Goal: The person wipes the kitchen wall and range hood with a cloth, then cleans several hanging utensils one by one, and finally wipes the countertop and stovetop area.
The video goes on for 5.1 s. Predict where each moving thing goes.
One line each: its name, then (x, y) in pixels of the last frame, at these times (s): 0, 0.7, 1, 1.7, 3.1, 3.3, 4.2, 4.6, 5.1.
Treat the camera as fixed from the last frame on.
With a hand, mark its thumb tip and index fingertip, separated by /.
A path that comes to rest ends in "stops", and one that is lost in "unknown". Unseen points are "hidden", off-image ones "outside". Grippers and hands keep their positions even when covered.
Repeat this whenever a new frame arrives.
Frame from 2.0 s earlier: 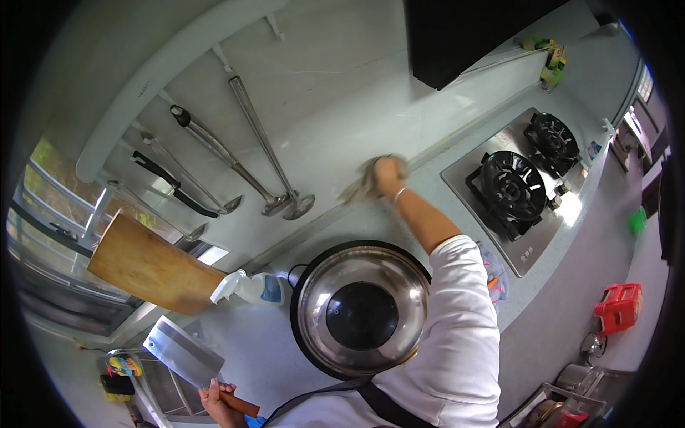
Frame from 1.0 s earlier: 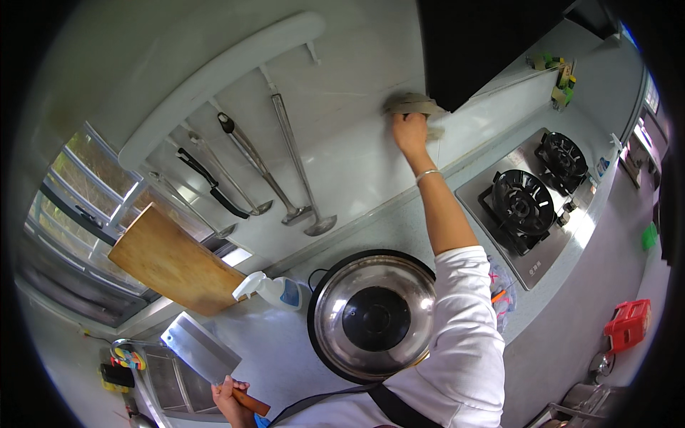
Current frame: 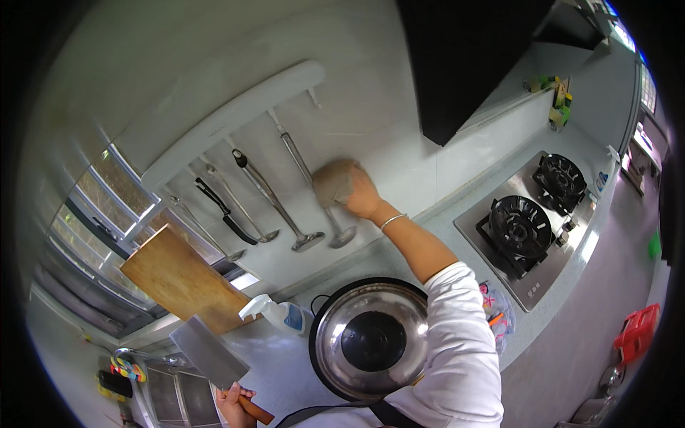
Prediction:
brown stained rag: (335, 182) (449, 314) stops
blue cloth with pink pattern: (498, 315) (484, 324) (485, 321) (481, 327) (202, 136) (158, 181) (238, 96) (83, 262) (418, 31)
cleaver with wooden handle: (215, 358) (211, 376) (212, 377) (217, 383) (206, 389) (202, 393) (201, 400) (187, 412) (191, 401)
left hand: (234, 385)/(229, 384) (225, 400)/(224, 400) (226, 397)/(224, 397) (230, 403)/(230, 403) (225, 406)/(223, 407) (226, 407)/(223, 411) (214, 415)/(215, 416) (200, 421)/(203, 425) (201, 415)/(206, 420)
right hand: (340, 190)/(332, 178) (488, 319)/(497, 295) (497, 311)/(502, 296) (488, 308)/(494, 308) (155, 149)/(157, 134) (154, 147)/(151, 130) (271, 14)/(276, 9) (81, 181)/(73, 168) outside

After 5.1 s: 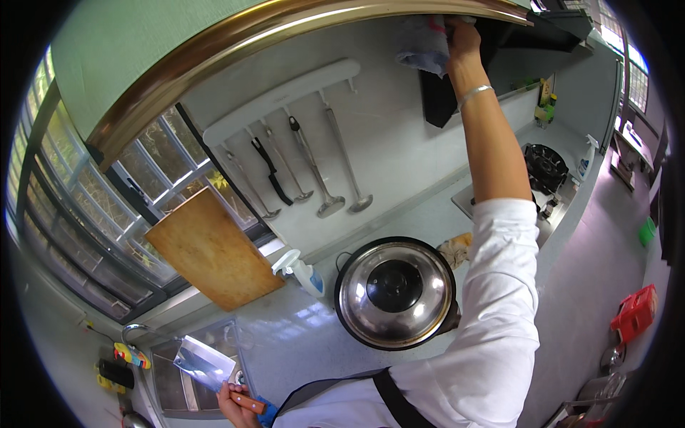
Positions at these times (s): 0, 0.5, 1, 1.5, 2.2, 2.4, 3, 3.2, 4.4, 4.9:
blue cloth with pink pattern: (425, 45) (249, 108) (421, 76) (456, 46) (388, 51) (454, 64) (441, 169) (474, 73) (408, 90) (229, 99)
cleaver with wooden handle: (211, 368) (213, 382) (212, 376) (219, 357) (226, 365) (227, 362) (237, 373) (236, 367) (240, 338) (231, 362)
left hand: (221, 384)/(226, 389) (225, 394)/(228, 398) (228, 386)/(233, 391) (244, 382)/(243, 379) (237, 383)/(242, 390) (233, 378)/(238, 384) (249, 386)/(254, 394) (251, 383)/(254, 393) (245, 366)/(252, 371) (232, 372)/(244, 382)
right hand: (445, 19)/(438, 10) (272, 49)/(257, 44) (449, 33)/(430, 24) (446, 27)/(458, 16) (413, 12)/(416, 5) (492, 24)/(481, 13) (457, 142)/(461, 123) (474, 61)/(491, 43) (419, 81)/(438, 69) (224, 70)/(260, 47)

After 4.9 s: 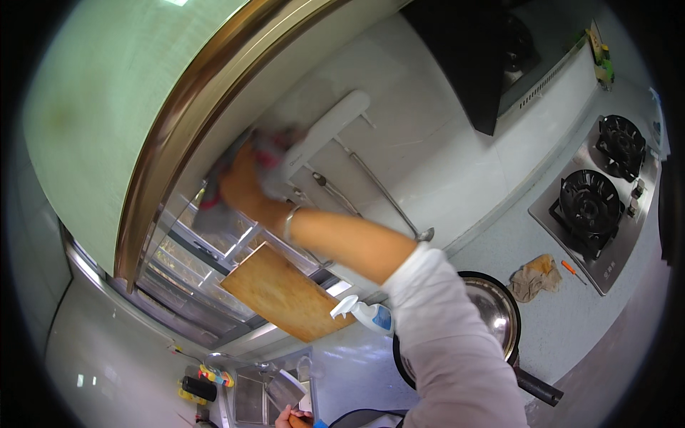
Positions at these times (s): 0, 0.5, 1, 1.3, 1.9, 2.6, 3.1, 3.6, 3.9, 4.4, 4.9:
blue cloth with pink pattern: (244, 177) (386, 50) (452, 32) (347, 79) (199, 318) hidden (121, 121) hidden (49, 128) hidden (70, 200)
left hand: (285, 401)/(294, 410) (291, 410)/(297, 417) (312, 415)/(310, 417) (304, 423)/(308, 425) (300, 404)/(307, 411) (315, 396)/(320, 403) (310, 392)/(313, 402) (340, 412)/(346, 417) (330, 407)/(336, 416) (333, 417)/(340, 423) (338, 418)/outside
right hand: (230, 151)/(255, 117) (381, 45)/(395, 29) outside outside (185, 288)/(171, 222) unknown

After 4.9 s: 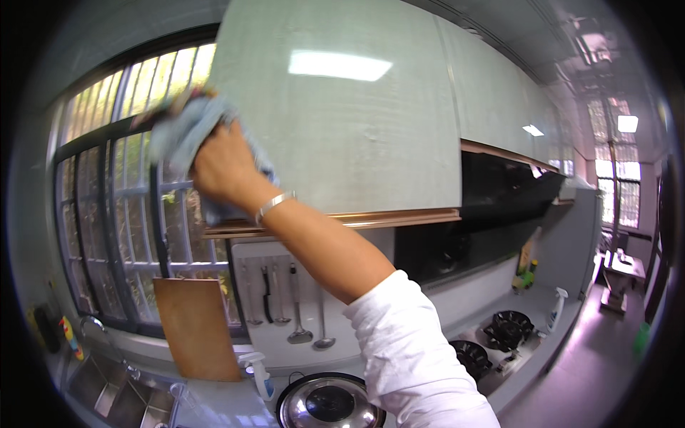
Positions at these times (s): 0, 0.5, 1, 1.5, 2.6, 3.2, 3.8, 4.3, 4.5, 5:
blue cloth with pink pattern: (203, 139) (437, 127) (383, 42) (196, 138) (380, 284) (365, 326) (385, 258) (403, 327) (385, 339) (330, 358)
cleaver with wooden handle: hidden hidden hidden hidden outside outside (212, 412) (197, 427) outside (193, 425)
left hand: outside outside (187, 424)/outside outside outside outside (209, 426)/outside outside outside outside
right hand: (202, 162)/(196, 132) (418, 118)/(435, 98) (356, 32)/(373, 16) (191, 149)/(185, 141) (405, 251)/(405, 250) (360, 329)/(370, 320) (349, 269)/(363, 255) (405, 325)/(419, 327) (384, 340)/(398, 341) (337, 359)/(341, 359)

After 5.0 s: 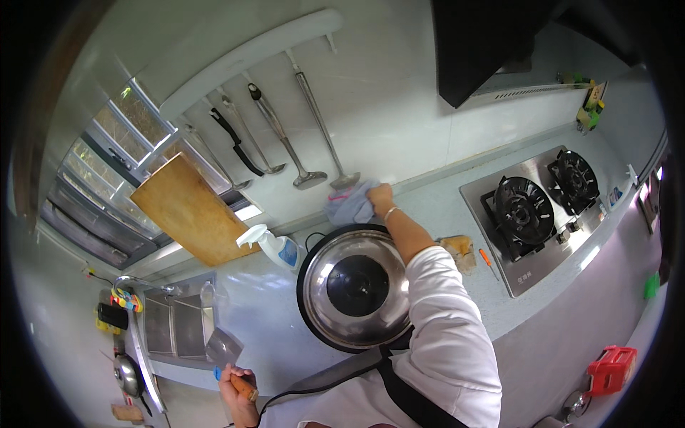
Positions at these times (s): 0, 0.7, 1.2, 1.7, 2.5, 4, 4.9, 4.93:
blue cloth with pink pattern: (353, 204) (480, 297) (460, 304) stops
cleaver with wooden handle: (226, 352) (229, 343) (223, 342) (221, 311) (361, 178) (249, 332) (277, 312) (279, 312)
left hand: (230, 369)/(233, 375) (238, 362)/(241, 370) (248, 371)/(245, 369) (262, 344)/(261, 337) (297, 334)/(296, 314) (266, 345)/(266, 352) (284, 335)/(285, 332) (284, 335)/(284, 332)
right hand: (367, 192)/(372, 191) (485, 274)/(485, 257) (398, 263)/(390, 245) (315, 377)/(302, 362) (359, 258)/(365, 241) (328, 369)/(324, 359) (451, 251)/(455, 246) (450, 248)/(453, 243)

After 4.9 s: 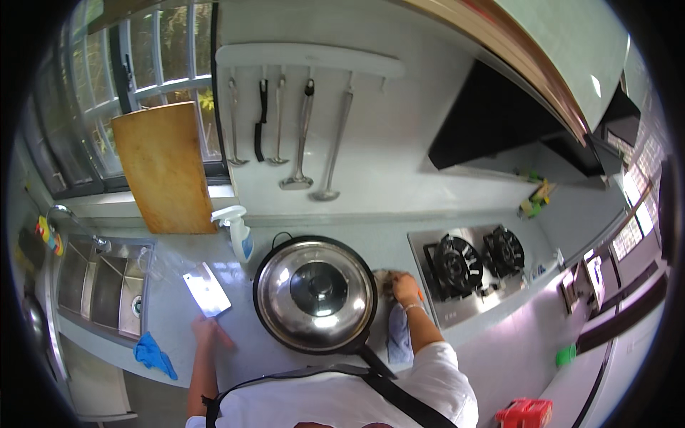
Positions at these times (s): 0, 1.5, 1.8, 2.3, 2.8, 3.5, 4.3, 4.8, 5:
brown stained rag: (387, 281) (389, 115) (381, 126) (380, 143) (388, 147) (370, 146) (385, 120) (372, 145) (386, 122)
cleaver with wooden handle: (209, 294) (201, 274) stops
left hand: (209, 319)/(209, 316) (370, 90)/(381, 81) (373, 113)/(378, 96) (380, 106)/(389, 104) (389, 125)/(390, 119) (377, 107)/(384, 103) (377, 92)/(377, 86) (382, 106)/(378, 109) (375, 86)/(380, 82)
right hand: (392, 277)/(395, 274) (420, 80)/(415, 77) (400, 101)/(393, 92) (402, 96)/(395, 93) (424, 107)/(420, 102) (399, 108)/(391, 105) (421, 87)/(421, 82) (406, 104)/(403, 102) (421, 79)/(420, 78)

